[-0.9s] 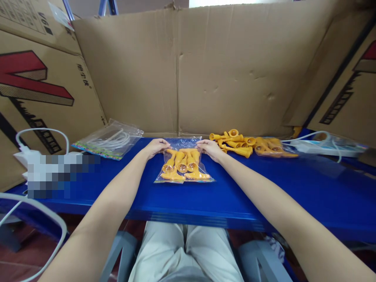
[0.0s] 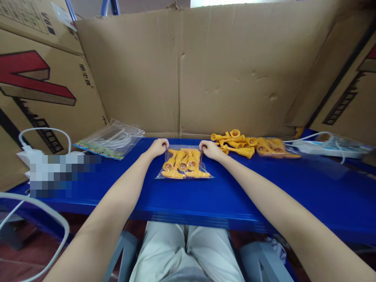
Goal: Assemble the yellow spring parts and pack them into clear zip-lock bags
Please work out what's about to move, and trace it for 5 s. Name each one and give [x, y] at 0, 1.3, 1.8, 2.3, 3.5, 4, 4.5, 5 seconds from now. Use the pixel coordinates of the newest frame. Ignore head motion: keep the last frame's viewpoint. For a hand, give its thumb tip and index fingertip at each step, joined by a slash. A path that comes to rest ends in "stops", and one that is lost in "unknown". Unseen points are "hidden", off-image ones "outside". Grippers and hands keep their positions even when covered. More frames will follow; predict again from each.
zip-lock bag full of yellow parts: [183, 161] [204, 136] hidden hidden [280, 143] stops
left hand: [163, 147]/[167, 149] [159, 139]/[163, 136] [164, 142]/[168, 139] [165, 143]/[169, 140] [168, 149]/[170, 144] [149, 147]/[140, 142] [145, 147]/[135, 146] [140, 149]/[138, 146]
right hand: [205, 149]/[201, 150] [215, 127]/[212, 128] unknown

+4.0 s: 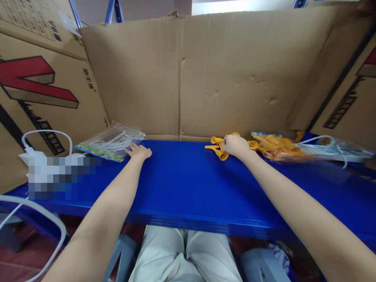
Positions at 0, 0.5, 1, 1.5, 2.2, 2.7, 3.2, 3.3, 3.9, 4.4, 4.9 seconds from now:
clear zip-lock bag with colorful header: [112, 141] [112, 141] [113, 140] [117, 139] [175, 133] [171, 149] [169, 148] [168, 149] [168, 148] [166, 149] [171, 146]
yellow horn-shaped spring part: [217, 151] [217, 151] [217, 151] [217, 151] [217, 151] [214, 146] [199, 150] [199, 153] [199, 154] [198, 154] [193, 149]
left hand: [149, 149]/[141, 144] [146, 149]/[136, 148] [141, 152]/[138, 148] [133, 140]/[135, 132] [173, 144]/[176, 145] [171, 153]/[169, 156] [170, 156]/[167, 153] [169, 155]/[167, 153] [184, 155]/[181, 152] [183, 154]/[182, 154] [187, 153]/[188, 152]
right hand: [224, 144]/[224, 145] [214, 153]/[221, 151] [216, 156]/[219, 151] [217, 156]/[219, 150] [217, 154]/[219, 148] [216, 144]/[221, 141] [204, 152]/[205, 149] [203, 155]/[204, 152] [205, 157]/[204, 153] [203, 156]/[202, 152] [193, 151]/[191, 149]

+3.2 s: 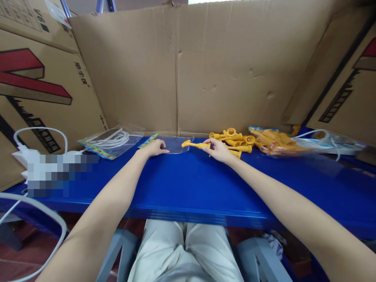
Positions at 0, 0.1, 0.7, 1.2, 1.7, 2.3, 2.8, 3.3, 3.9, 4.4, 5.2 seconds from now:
clear zip-lock bag with colorful header: [167, 144] [166, 144] [165, 144] [164, 144] [168, 141] [163, 148] [174, 146] [184, 147] [185, 148] [185, 147] [175, 145]
yellow horn-shaped spring part: [197, 145] [196, 148] [197, 149] [196, 149] [191, 144] [180, 150] [182, 143] [185, 143] [177, 147] [175, 146] [164, 146]
left hand: [168, 151]/[165, 149] [167, 151]/[165, 149] [182, 151]/[179, 148] [181, 150]/[179, 150] [185, 149]/[186, 147] [156, 140]/[155, 143] [152, 133]/[154, 134] [162, 146]/[164, 141] [163, 146]/[164, 143] [163, 144]/[165, 142] [156, 142]/[157, 139]
right hand: [202, 147]/[203, 144] [201, 150]/[202, 147] [203, 152]/[202, 149] [201, 151]/[200, 148] [191, 147]/[189, 145] [187, 153]/[185, 149] [187, 147]/[186, 144] [191, 148]/[190, 144] [183, 151]/[184, 145] [182, 151]/[181, 145] [211, 141]/[210, 139]

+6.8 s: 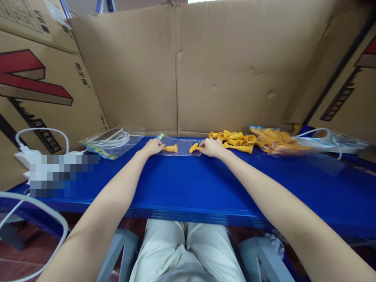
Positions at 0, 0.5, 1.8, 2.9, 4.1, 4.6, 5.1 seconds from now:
clear zip-lock bag with colorful header: [177, 146] [181, 148] [186, 151] [188, 150] [177, 147] stops
yellow horn-shaped spring part: [167, 148] [173, 151] [177, 154] [167, 154] stops
yellow horn-shaped spring part: [201, 147] [196, 146] [187, 145] [183, 143] [171, 142] stops
yellow horn-shaped spring part: hidden hidden hidden hidden [225, 149] [219, 149] [214, 149]
left hand: [165, 144]/[162, 150] [169, 147]/[170, 148] [170, 146]/[175, 143] [171, 147]/[174, 146] [164, 140]/[166, 137] [168, 144]/[169, 140] [168, 145]/[169, 141]
right hand: [200, 148]/[199, 149] [194, 146]/[195, 145] [191, 148]/[190, 147] [191, 148]/[191, 144] [219, 147]/[221, 148] unknown

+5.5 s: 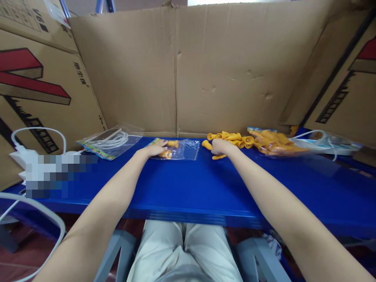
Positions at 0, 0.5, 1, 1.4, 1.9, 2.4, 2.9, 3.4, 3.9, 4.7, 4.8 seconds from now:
yellow horn-shaped spring part: [212, 150] [203, 152] [196, 148] [194, 148] [194, 149] [190, 149] [187, 147] [184, 149] [179, 145] stops
left hand: [167, 148]/[167, 141] [167, 149]/[169, 142] [169, 150]/[172, 144] [170, 150]/[172, 147] [170, 149]/[171, 149] [160, 141]/[161, 143] [162, 141]/[165, 145] [163, 140]/[165, 143] stops
right hand: [214, 151]/[212, 148] [207, 153]/[205, 153] [199, 148]/[199, 147] [197, 148]/[196, 148] [198, 148]/[197, 147] [193, 150]/[194, 148] [191, 149]/[190, 149] [192, 149]/[193, 148] [190, 147]/[188, 144] [187, 151]/[182, 142] [187, 152]/[182, 142]

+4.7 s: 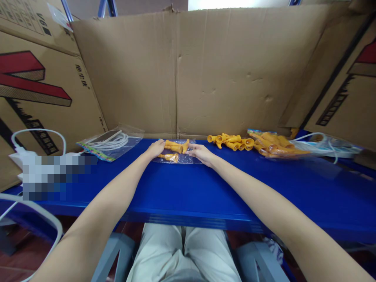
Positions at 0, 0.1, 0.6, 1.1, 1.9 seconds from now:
left hand: [165, 142]/[166, 144] [164, 141]/[167, 144] [171, 145]/[171, 141] [174, 148]/[174, 143] [175, 148]/[175, 144]
right hand: [187, 153]/[182, 144] [187, 153]/[182, 144] [188, 152]/[184, 146] [187, 154]/[182, 153] [184, 158]/[175, 155]

